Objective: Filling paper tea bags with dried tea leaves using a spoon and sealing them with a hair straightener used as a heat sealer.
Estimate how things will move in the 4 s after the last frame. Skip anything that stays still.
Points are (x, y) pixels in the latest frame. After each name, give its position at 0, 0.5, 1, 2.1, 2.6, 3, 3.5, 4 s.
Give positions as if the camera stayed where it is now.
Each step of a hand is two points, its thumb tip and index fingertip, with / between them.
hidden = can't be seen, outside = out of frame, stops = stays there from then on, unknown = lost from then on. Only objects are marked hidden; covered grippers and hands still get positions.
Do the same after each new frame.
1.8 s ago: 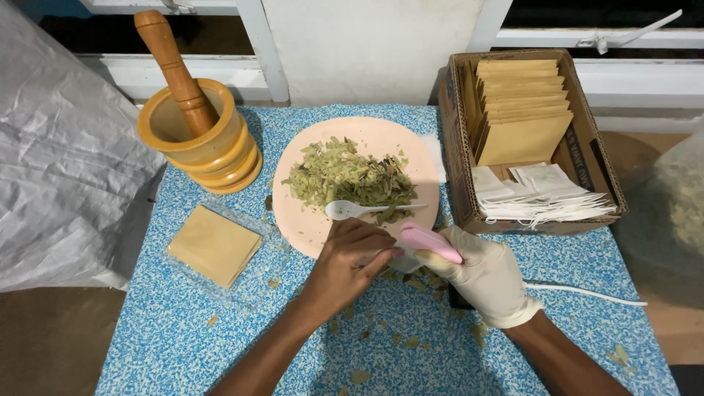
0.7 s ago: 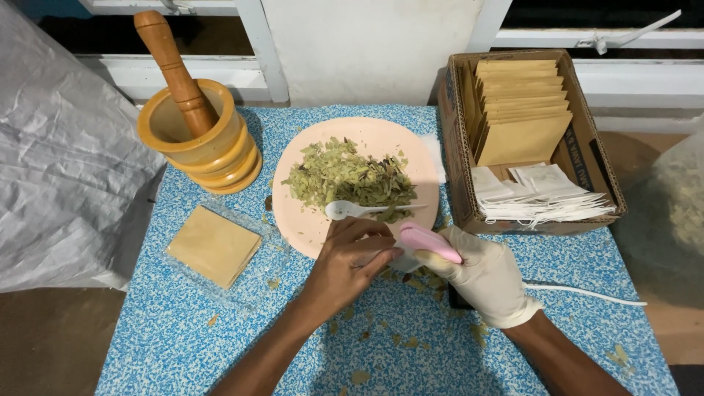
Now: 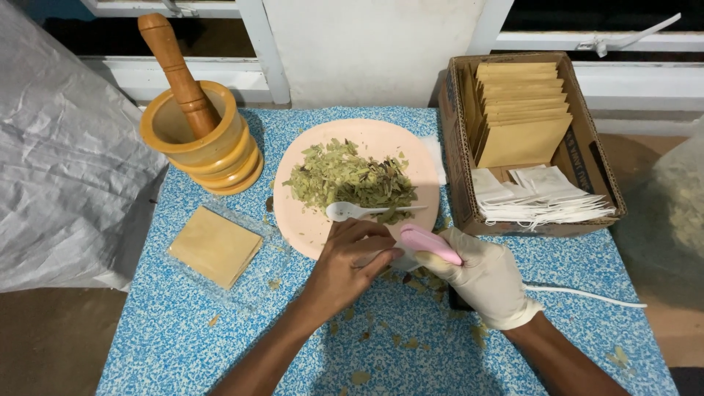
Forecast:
pink hair straightener: (436, 249) (434, 248) (433, 247) (554, 296) (580, 310) stops
filled white tea bag: (404, 261) (404, 259) (403, 265) (406, 247) (401, 237) (390, 226) (395, 232) (395, 239)
left hand: (396, 251)/(397, 248) (396, 252)/(398, 249) (399, 256)/(397, 252) (393, 251)/(389, 241) (382, 239)/(382, 232) (380, 230)/(377, 223) (388, 246)/(386, 222) (388, 254)/(390, 253)
right hand: (420, 246)/(442, 253) (418, 248)/(442, 256) (418, 248)/(440, 254) (529, 307)/(557, 267) (417, 271)/(435, 215) (401, 237)/(396, 226) (383, 243)/(383, 230) (388, 245)/(386, 239)

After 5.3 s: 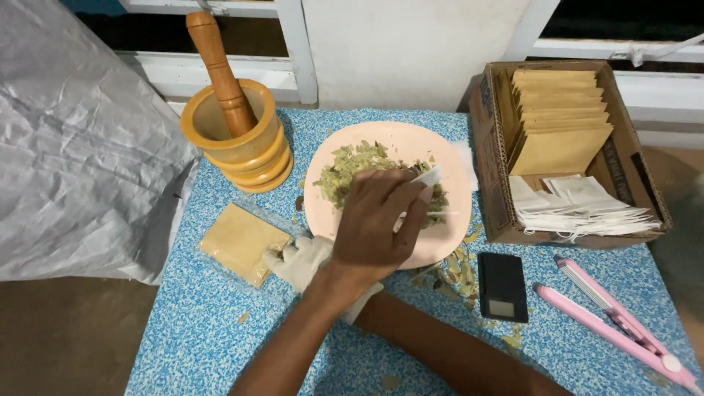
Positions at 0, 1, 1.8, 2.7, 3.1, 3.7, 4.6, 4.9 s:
filled white tea bag: (424, 183) (415, 187) (400, 184) (432, 224) (424, 219) (438, 226) (440, 229) (445, 231)
brown paper envelope: (244, 242) (249, 241) (288, 270) (440, 275) (457, 269) (448, 282) (442, 278) (442, 276)
left hand: (428, 199)/(425, 189) (417, 196)/(415, 193) (399, 193)/(404, 190) (438, 232)/(436, 228) (429, 228)/(428, 226) (438, 240)/(444, 236) (440, 243)/(441, 242) (443, 247)/(442, 247)
right hand: (336, 286)/(343, 293) (379, 271)/(374, 273) (344, 286)/(329, 284) (457, 249)/(443, 238) (465, 235)/(464, 220) (458, 246)/(453, 234) (455, 248)/(450, 235) (469, 248)/(458, 244)

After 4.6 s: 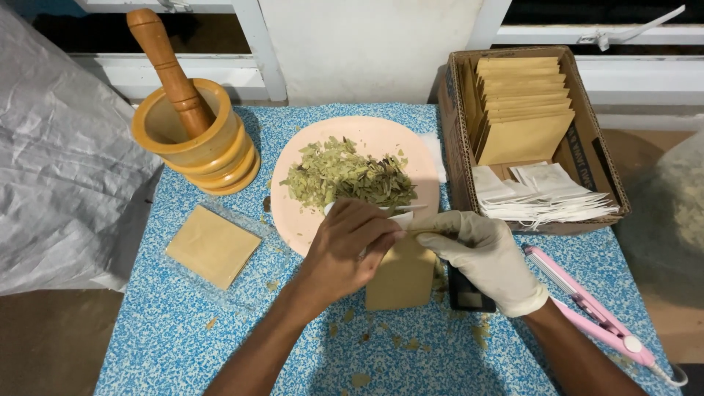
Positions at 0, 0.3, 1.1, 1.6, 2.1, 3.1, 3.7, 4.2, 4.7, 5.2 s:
filled white tea bag: (398, 222) (402, 224) (409, 233) (410, 233) (411, 235) (340, 185) (374, 228) (377, 241) stops
brown paper envelope: (401, 272) (401, 269) (406, 273) (405, 277) (402, 275) (439, 224) (415, 224) (402, 211) (399, 213) (384, 209)
left hand: (398, 236)/(400, 235) (400, 240)/(401, 240) (407, 250)/(409, 251) (408, 250)/(409, 251) (408, 249)/(410, 251) (355, 194)/(353, 194) (414, 225)/(380, 222) (406, 227)/(393, 224) (398, 227)/(394, 229) (399, 229)/(395, 233)
right hand: (414, 240)/(409, 228) (428, 240)/(418, 236) (417, 245)/(406, 247) (422, 248)/(413, 250) (433, 249)/(427, 250) (508, 224)/(497, 224) (416, 238)/(434, 237) (413, 231)/(422, 236) (411, 233)/(422, 237) (412, 224)/(405, 217)

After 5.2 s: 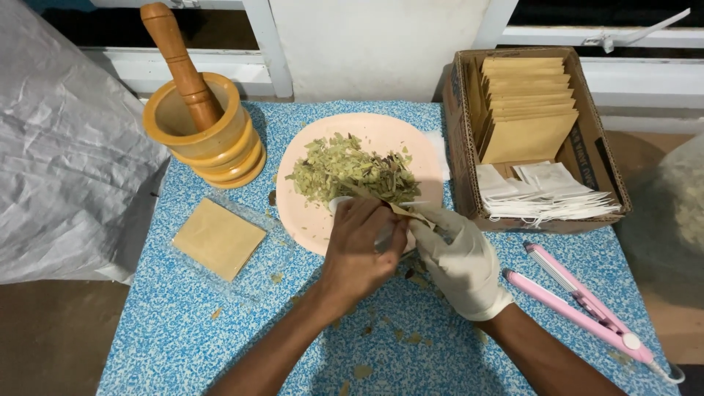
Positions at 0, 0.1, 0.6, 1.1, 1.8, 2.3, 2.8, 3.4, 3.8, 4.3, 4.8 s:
filled white tea bag: (383, 241) (382, 240) (351, 185) (336, 207) (335, 205) (337, 206) (343, 208) (373, 177) (373, 175) (352, 209) (358, 206)
brown paper envelope: (388, 206) (382, 203) (410, 183) (404, 196) (407, 192) (409, 193) (418, 191) (421, 194) (422, 196) (427, 185) (422, 190)
left hand: (402, 225)/(398, 229) (404, 225)/(398, 231) (364, 193)/(359, 199) (356, 184)/(363, 191) (356, 182)/(363, 190) (359, 183)/(365, 192) (368, 186)/(372, 193) (371, 186)/(374, 194) (371, 187)/(373, 192) (374, 192)/(376, 194) (368, 187)/(370, 191)
right hand: (415, 220)/(409, 214) (416, 219)/(406, 214) (466, 208)/(461, 200) (447, 205)/(456, 194) (441, 209)/(454, 200) (449, 207)/(462, 197) (450, 206)/(460, 186) (442, 205)/(446, 191) (440, 216)/(446, 187) (437, 221)/(455, 165) (429, 240)/(428, 192)

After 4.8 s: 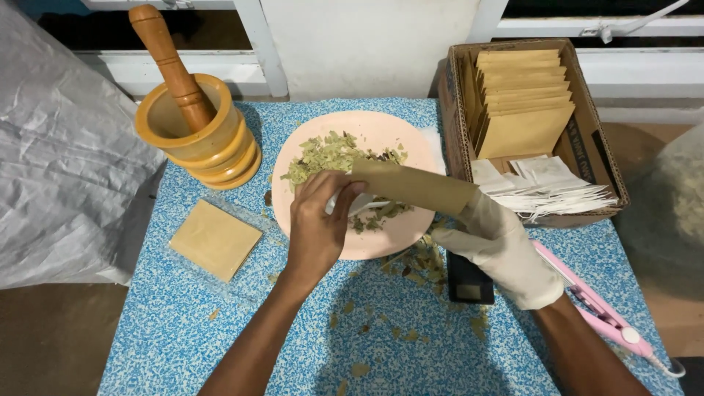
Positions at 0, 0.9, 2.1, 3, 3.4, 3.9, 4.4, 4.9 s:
filled white tea bag: (350, 204) (351, 204) (348, 173) (331, 200) (356, 155) (409, 190) (411, 194) (406, 195)
brown paper envelope: (414, 186) (416, 186) (402, 207) (409, 194) (396, 224) (400, 233) stops
left hand: (360, 185)/(362, 188) (362, 188)/(363, 190) (351, 177)/(358, 181) (360, 180)/(360, 187) (376, 196)/(367, 166) (420, 277)/(414, 195) (417, 273)/(414, 202) (417, 264)/(405, 205)
right hand: (421, 236)/(419, 188) (423, 240)/(419, 185) (446, 256)/(433, 223) (449, 237)/(418, 188) (428, 261)/(397, 233) (439, 258)/(411, 235) (441, 263)/(388, 223) (442, 269)/(405, 234)

